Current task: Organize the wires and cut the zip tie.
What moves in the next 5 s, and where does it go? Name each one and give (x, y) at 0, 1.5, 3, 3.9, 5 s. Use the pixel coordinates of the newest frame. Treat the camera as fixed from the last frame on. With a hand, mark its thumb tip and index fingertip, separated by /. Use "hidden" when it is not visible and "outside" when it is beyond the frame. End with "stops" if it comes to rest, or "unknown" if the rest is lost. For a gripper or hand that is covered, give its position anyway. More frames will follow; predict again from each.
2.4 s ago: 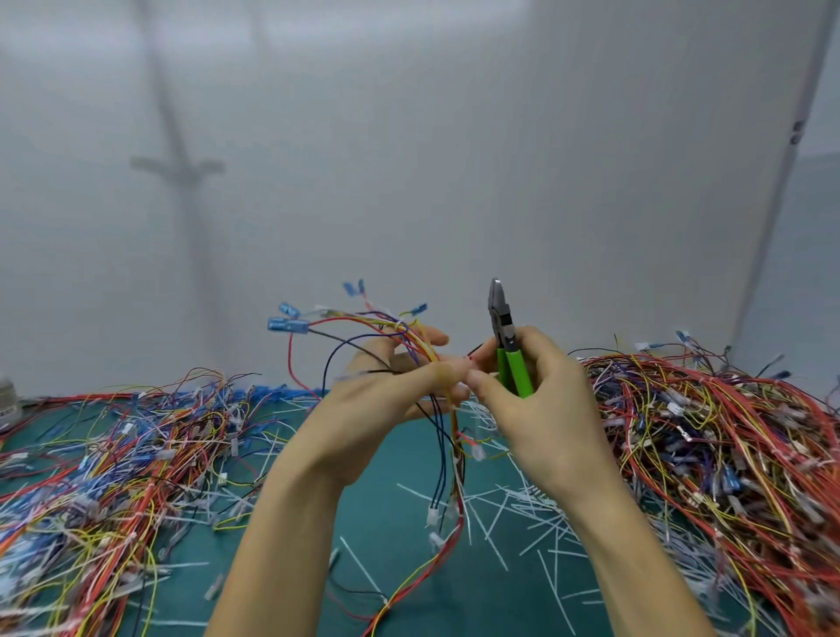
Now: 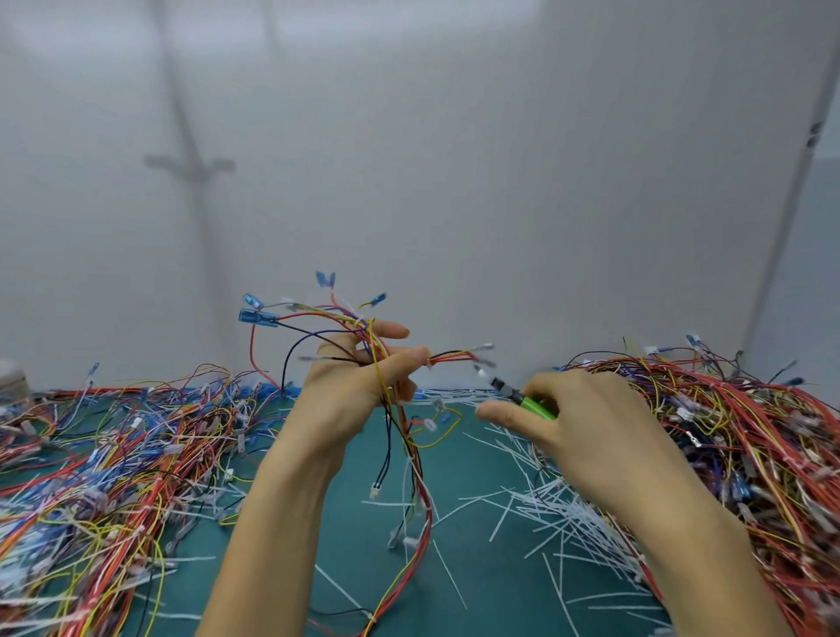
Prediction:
multicolored wire harness: (391, 387) (449, 385) (460, 380) (448, 351) (454, 349)
green-handled wire cutters: (538, 410) (524, 384) (563, 364) (506, 402) (505, 402)
left hand: (422, 352)/(409, 334) (421, 325)/(449, 326) (461, 394)/(443, 303) (444, 337)/(400, 262) (452, 339)/(405, 273)
right hand: (476, 406)/(549, 434) (478, 386)/(494, 390) (515, 344)/(514, 347) (478, 359)/(483, 417) (479, 358)/(485, 417)

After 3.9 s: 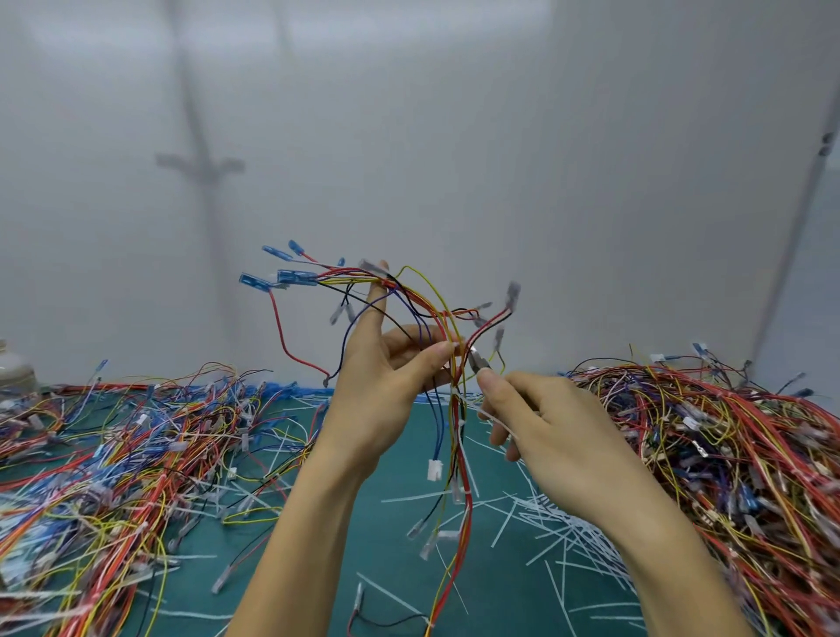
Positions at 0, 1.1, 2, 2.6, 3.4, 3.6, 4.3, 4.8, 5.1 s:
multicolored wire harness: (454, 355) (460, 353) (464, 354) (436, 356) (472, 368) (454, 356) (440, 360) (455, 352) (458, 349)
green-handled wire cutters: (512, 407) (511, 408) (518, 420) (536, 397) (561, 375) (549, 382) (538, 391) (500, 407) (501, 406)
left hand: (450, 341)/(409, 265) (459, 344)/(413, 276) (460, 346)/(413, 274) (434, 343)/(400, 296) (483, 379)/(422, 286) (467, 366)/(392, 287) (457, 365)/(400, 327) (454, 356)/(393, 305) (463, 355)/(401, 290)
right hand: (484, 364)/(488, 422) (486, 362)/(490, 422) (481, 358)/(490, 424) (467, 369)/(494, 404) (525, 331)/(516, 352) (520, 323)/(500, 363) (477, 384)/(481, 374) (486, 367)/(488, 424) (485, 359)/(490, 417)

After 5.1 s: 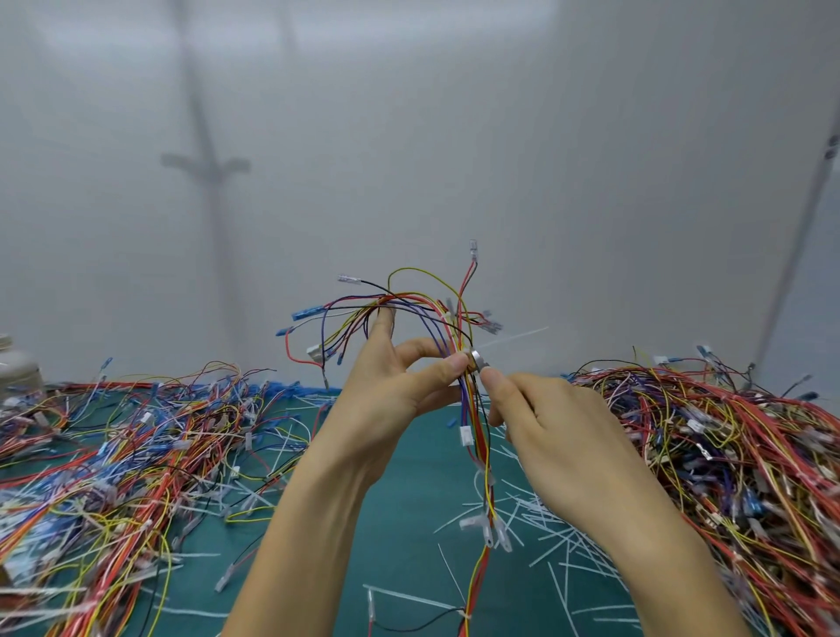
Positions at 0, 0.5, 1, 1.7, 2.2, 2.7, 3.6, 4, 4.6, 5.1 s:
multicolored wire harness: (462, 349) (462, 348) (429, 359) (415, 360) (407, 361) (417, 361) (421, 367) (434, 375) (461, 381) (500, 389)
green-handled wire cutters: (505, 407) (509, 428) (541, 390) (536, 387) (496, 401) (501, 399) (510, 429) (527, 395) (516, 399) (544, 403)
left hand: (468, 355)/(406, 291) (469, 356)/(406, 288) (472, 390)/(400, 291) (454, 344)/(422, 319) (444, 339)/(418, 317) (457, 344)/(433, 322) (457, 352)/(422, 322) (406, 364)/(436, 339) (457, 373)/(430, 296) (450, 351)/(467, 394)
right hand: (491, 360)/(494, 417) (492, 352)/(495, 430) (545, 314)/(494, 376) (537, 317)/(485, 366) (477, 370)/(476, 417) (481, 361)/(478, 410) (479, 356)/(485, 436) (467, 368)/(484, 389) (453, 382)/(466, 382) (499, 359)/(503, 367)

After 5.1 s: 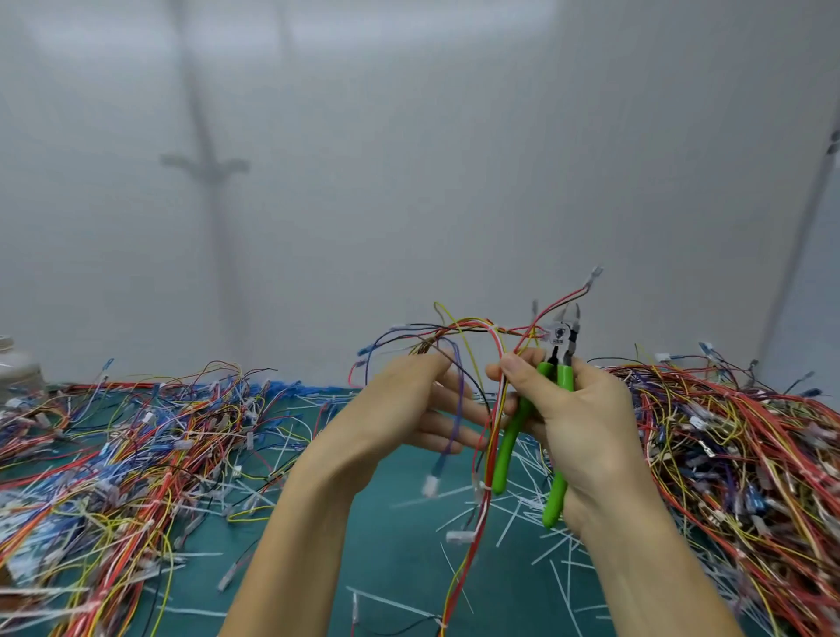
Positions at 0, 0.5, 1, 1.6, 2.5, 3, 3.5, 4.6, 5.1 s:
multicolored wire harness: (501, 387) (517, 396) (524, 403) (530, 409) (516, 425) (480, 414) (470, 414) (465, 396) (464, 395)
green-handled wire cutters: (546, 401) (572, 396) (576, 394) (578, 394) (585, 389) (559, 403) (527, 408) (509, 422) (510, 421)
left hand: (451, 350)/(469, 392) (499, 463)/(511, 454) (463, 434)/(461, 438) (495, 469)/(512, 465) (531, 440)/(535, 433) (477, 385)/(481, 386) (464, 381)/(477, 352) (464, 368)/(464, 356) (460, 368)/(461, 355)
right hand: (500, 357)/(504, 365) (529, 346)/(526, 349) (533, 346)/(526, 354) (541, 345)/(525, 347) (534, 361)/(520, 342) (492, 378)/(496, 392) (476, 397)/(476, 417) (466, 374)/(491, 442) (467, 372)/(482, 447)

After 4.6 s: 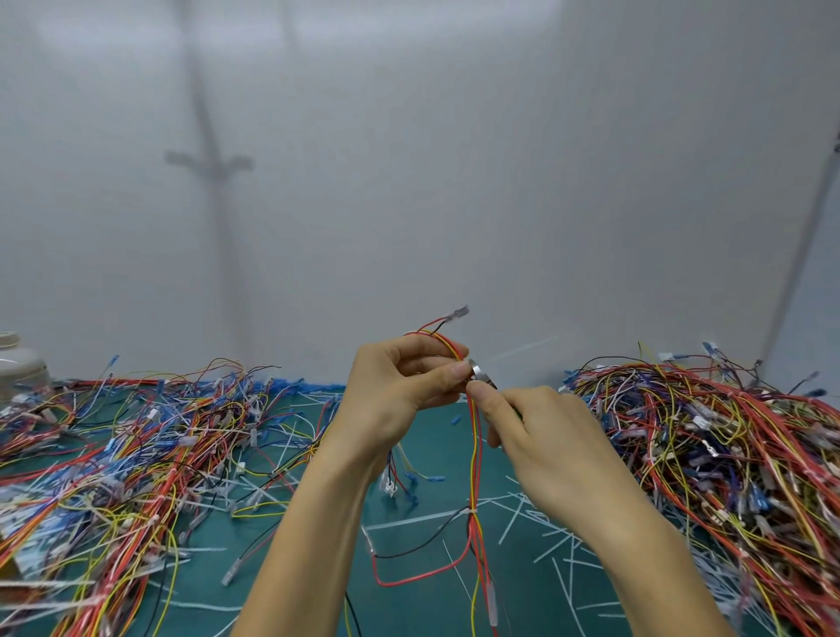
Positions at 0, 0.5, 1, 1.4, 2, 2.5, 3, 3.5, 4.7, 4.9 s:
multicolored wire harness: (469, 394) (467, 393) (453, 384) (477, 372) (451, 378) (450, 386) (455, 385) (454, 379) stops
green-handled wire cutters: (512, 420) (513, 419) (504, 437) (527, 407) (527, 414) (536, 412) (543, 407) (540, 415) (512, 438) (513, 440)
left hand: (467, 366)/(467, 354) (463, 365)/(464, 353) (419, 330)/(425, 326) (457, 343)/(472, 387) (495, 398)/(481, 401) (461, 381)/(464, 382) (471, 377)/(478, 370) (470, 369)/(470, 355) (466, 364)/(456, 349) (470, 364)/(460, 351)
right hand: (470, 372)/(494, 440) (471, 370)/(485, 444) (448, 442)/(451, 447) (471, 385)/(474, 387) (504, 381)/(492, 371) (483, 382)/(488, 389) (491, 371)/(498, 388) (488, 360)/(487, 411) (481, 361)/(487, 444) (483, 358)/(487, 441)

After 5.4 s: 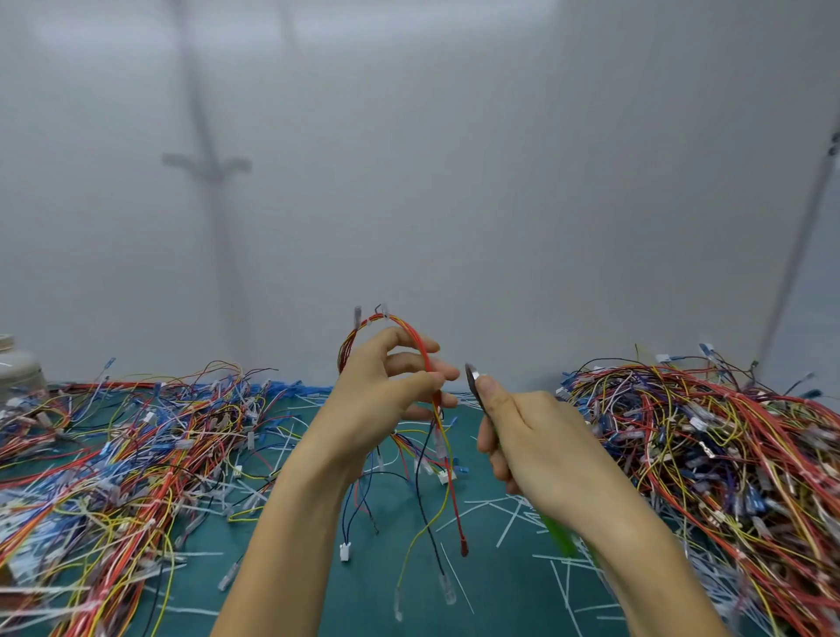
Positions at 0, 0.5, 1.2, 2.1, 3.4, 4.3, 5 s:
multicolored wire harness: (428, 387) (402, 409) (404, 400) (443, 420) (498, 378) (551, 373) (553, 372)
green-handled wire cutters: (512, 447) (549, 522) (536, 546) stops
left hand: (441, 370)/(438, 351) (415, 374)/(433, 380) (413, 387)/(431, 342) (428, 356)/(460, 381) (481, 401)/(484, 394) (464, 415)/(484, 440) (417, 341)/(427, 350)
right hand: (480, 371)/(486, 455) (501, 480)/(527, 479) (501, 449)/(500, 459) (445, 446)/(429, 459) (498, 355)/(491, 346) (583, 314)/(547, 305) unknown

